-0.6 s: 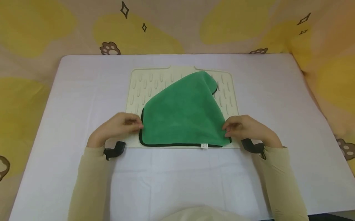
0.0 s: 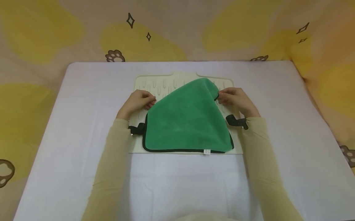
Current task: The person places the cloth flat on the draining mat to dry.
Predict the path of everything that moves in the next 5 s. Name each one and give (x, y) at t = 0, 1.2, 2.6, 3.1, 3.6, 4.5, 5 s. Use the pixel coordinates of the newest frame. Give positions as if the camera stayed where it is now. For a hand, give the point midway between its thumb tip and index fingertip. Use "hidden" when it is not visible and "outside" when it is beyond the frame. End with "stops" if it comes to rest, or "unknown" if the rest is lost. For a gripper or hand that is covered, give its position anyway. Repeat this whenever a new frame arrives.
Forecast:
left hand: (153, 99) (156, 108) (157, 107) (153, 103) (151, 104) (151, 102) (153, 100)
right hand: (217, 95) (215, 96) (218, 89) (225, 85) (219, 88) stops

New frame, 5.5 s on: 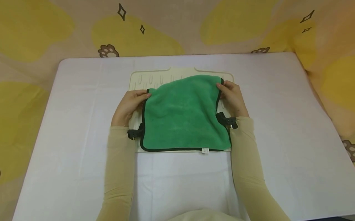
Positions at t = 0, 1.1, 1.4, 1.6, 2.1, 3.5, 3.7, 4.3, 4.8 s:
left hand: (149, 94) (147, 89) (145, 85) (144, 83) (144, 85) (144, 86) (143, 93) (141, 98) (146, 83)
right hand: (215, 85) (215, 86) (212, 86) (213, 85) (214, 84) (215, 87) (215, 99) (223, 102) (217, 82)

